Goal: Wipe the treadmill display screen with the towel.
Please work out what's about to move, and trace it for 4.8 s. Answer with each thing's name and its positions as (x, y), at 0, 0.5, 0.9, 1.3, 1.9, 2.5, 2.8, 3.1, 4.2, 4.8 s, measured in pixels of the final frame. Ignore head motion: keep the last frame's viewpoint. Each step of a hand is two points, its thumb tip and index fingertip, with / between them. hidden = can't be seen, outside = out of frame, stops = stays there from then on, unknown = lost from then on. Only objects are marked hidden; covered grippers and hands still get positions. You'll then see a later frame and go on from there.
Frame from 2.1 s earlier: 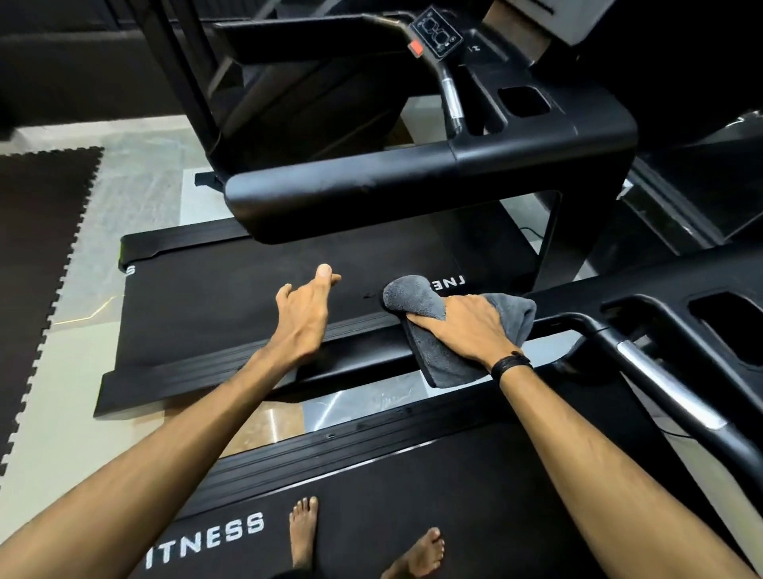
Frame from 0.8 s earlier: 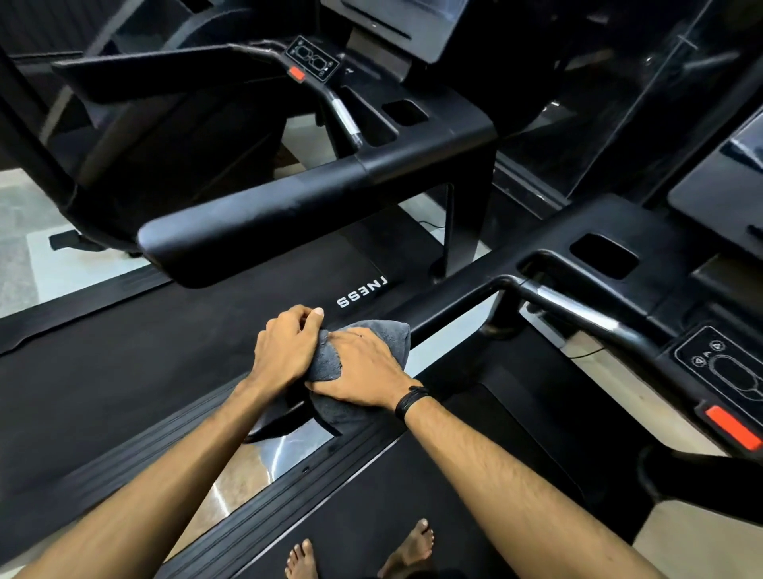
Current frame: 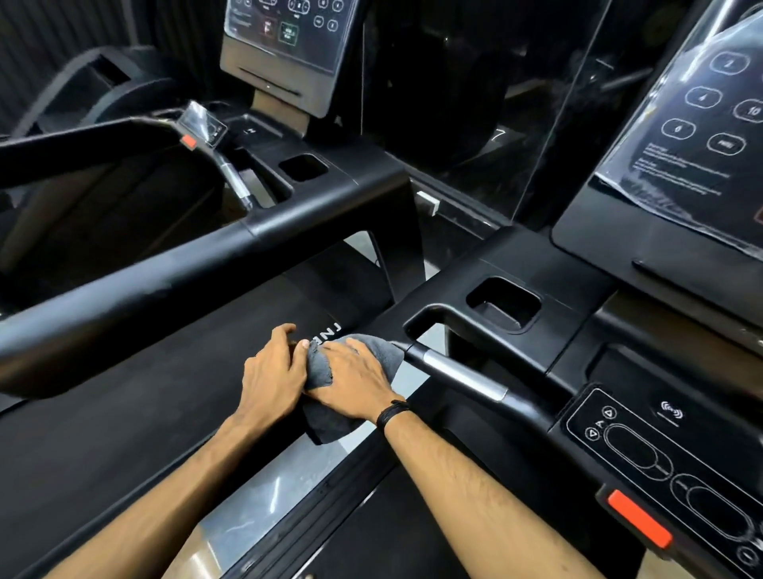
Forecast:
gray microfiber towel: (346, 382) (385, 346) (442, 312) (492, 336) (577, 304) (564, 323) (583, 341) (573, 367) (647, 382) (655, 394)
left hand: (301, 341)/(292, 328) (363, 286)/(356, 283) (426, 262)/(419, 260) (481, 267)/(477, 261) (480, 264)/(478, 266) (480, 274)/(477, 274) (510, 278)/(509, 279) (523, 294)/(520, 294) (553, 313)/(536, 303) (596, 334)/(580, 314)
right hand: (303, 380)/(318, 364) (365, 321)/(370, 318) (454, 303)/(465, 270) (494, 308)/(512, 299) (604, 269)/(625, 257) (537, 301)/(582, 298) (563, 310)/(622, 326) (559, 334)/(618, 342) (606, 366)/(667, 354) (618, 394)/(669, 378)

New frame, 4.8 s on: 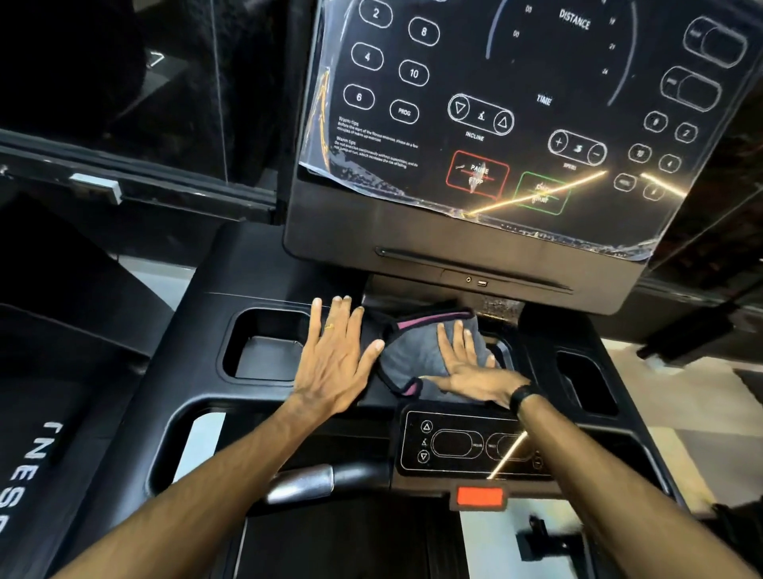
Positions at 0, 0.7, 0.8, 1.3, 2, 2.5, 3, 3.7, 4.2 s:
gray microfiber towel: (436, 356) (468, 357) (484, 361) (516, 364) (412, 333) (479, 340) (497, 349) (520, 363) (527, 352)
left hand: (379, 339)/(353, 314) (384, 347)/(358, 312) (384, 349)/(358, 311) (388, 343)/(364, 302) (386, 344)/(356, 304) (392, 353)/(367, 314) (392, 359)/(364, 316) (394, 359)/(359, 318) (391, 362)/(356, 321)
right hand: (415, 377)/(436, 331) (447, 379)/(450, 323) (468, 383)/(463, 326) (486, 380)/(473, 328) (375, 341)/(362, 289) (453, 350)/(442, 298) (474, 352)/(475, 302) (489, 347)/(521, 319) (500, 334)/(535, 311)

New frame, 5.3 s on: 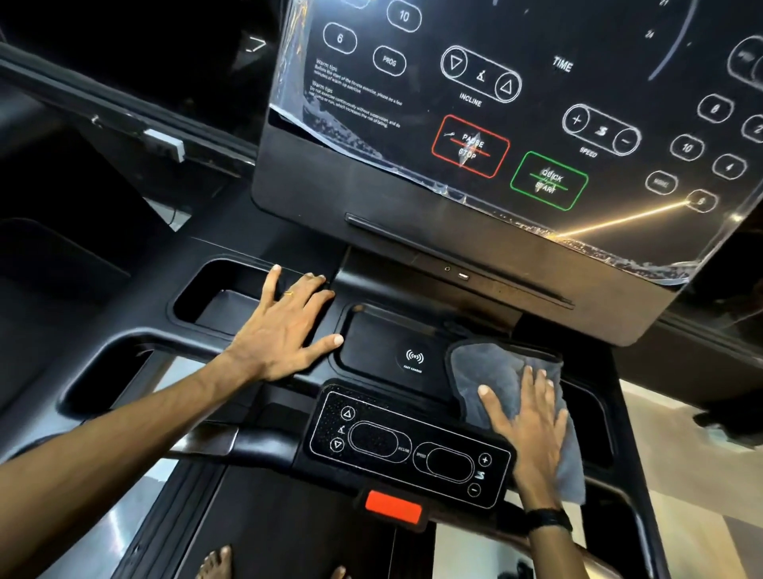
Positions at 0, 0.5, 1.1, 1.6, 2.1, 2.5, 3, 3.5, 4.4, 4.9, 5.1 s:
gray microfiber towel: (515, 412) (522, 385) (516, 403) (515, 398) (526, 376) (534, 376) (543, 379) (579, 343) (602, 376) (626, 491) (613, 426)
left hand: (340, 335)/(325, 292) (339, 336)/(325, 293) (332, 322)/(326, 293) (323, 318)/(324, 295) (435, 350)/(435, 338) (490, 362)/(490, 342) (545, 380)/(531, 369) (565, 427)/(553, 399) (572, 439)/(565, 409) (581, 429)/(567, 379) (587, 409)/(562, 369)
right hand: (484, 386)/(532, 365) (496, 353)/(539, 341) (488, 374)/(535, 359) (484, 368)/(528, 346) (512, 348)/(525, 324) (516, 345)/(519, 335) (525, 347)/(517, 333) (567, 322)/(569, 296) (609, 364)/(606, 356) (638, 460)/(640, 464) (628, 405)/(618, 417)

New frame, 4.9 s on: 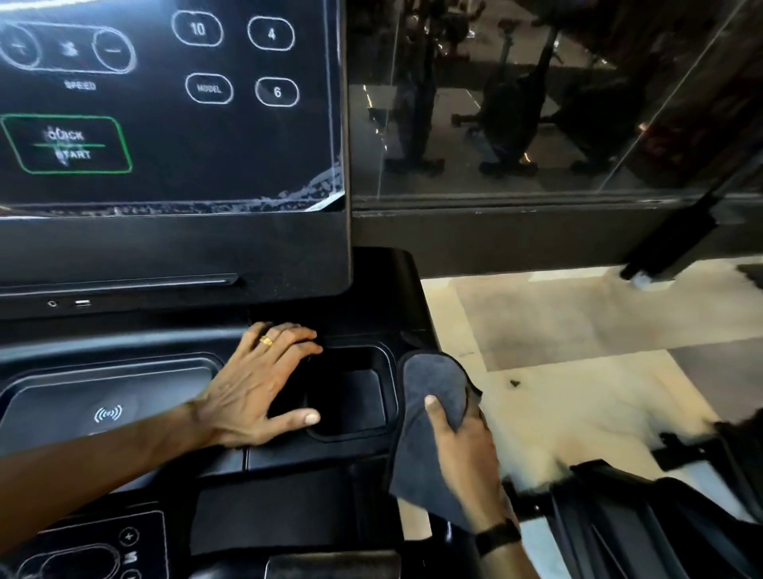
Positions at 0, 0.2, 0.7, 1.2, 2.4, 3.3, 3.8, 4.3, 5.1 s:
gray microfiber towel: (436, 432) (428, 360) (414, 415) (301, 421) (351, 418) (399, 408) (443, 446) (499, 556) (503, 531)
left hand: (320, 408)/(319, 349) (313, 385)/(307, 341) (287, 354)/(295, 329) (260, 329)/(273, 320) (267, 335)/(280, 330) (300, 383)/(313, 362) (420, 406)/(433, 363) (464, 406)/(468, 369) (465, 410)/(464, 374)
right hand: (431, 397)/(456, 390) (427, 335)/(436, 346) (386, 411)/(405, 358) (252, 407)/(298, 349) (279, 385)/(326, 379) (412, 367)/(425, 368) (413, 416)/(443, 399) (474, 518)/(482, 509) (495, 488)/(491, 496)

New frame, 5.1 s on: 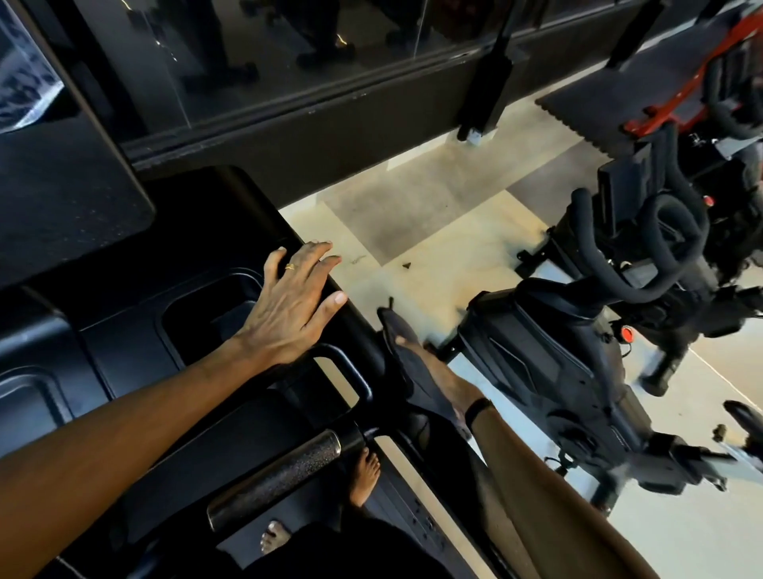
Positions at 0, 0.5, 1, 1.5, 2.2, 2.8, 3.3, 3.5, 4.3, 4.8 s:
gray microfiber towel: (417, 370) (391, 402) (377, 364) (335, 302) (383, 371) (431, 426) (444, 450) (452, 461) (473, 485) (461, 436)
left hand: (342, 288)/(334, 261) (354, 302)/(346, 272) (350, 298)/(340, 266) (345, 291)/(324, 256) (374, 329)/(376, 291) (429, 341)/(424, 325) (429, 337)/(418, 326) (435, 341)/(418, 329) (431, 343)/(410, 336) (433, 354)/(410, 340)
right hand: (398, 342)/(402, 351) (354, 379)/(394, 339) (358, 355)/(373, 324) (318, 277)/(327, 285) (369, 348)/(386, 357) (412, 379)/(430, 395) (422, 420)/(440, 412) (423, 431)/(444, 406) (447, 465)/(462, 435) (450, 403)/(451, 420)

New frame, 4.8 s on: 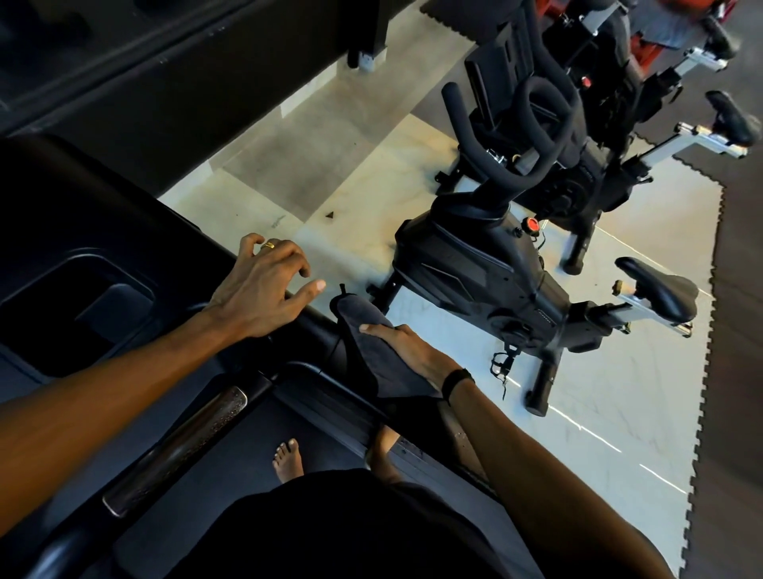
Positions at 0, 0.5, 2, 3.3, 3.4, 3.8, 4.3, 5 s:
gray microfiber towel: (379, 352) (411, 398) (454, 430) (502, 442) (506, 434) (510, 448) (514, 454) (528, 478)
left hand: (322, 282)/(303, 276) (380, 316)/(367, 301) (387, 321)/(382, 296) (449, 380)/(447, 352) (460, 391)/(449, 362) (450, 424)/(429, 387) (450, 423)/(430, 388) (453, 418)/(434, 383)
right hand: (358, 325)/(371, 342) (377, 370)/(394, 382) (433, 416)/(445, 398) (489, 403)/(496, 421) (486, 398)/(490, 410) (493, 418)/(501, 438) (499, 415)/(504, 436) (500, 469)/(510, 448)

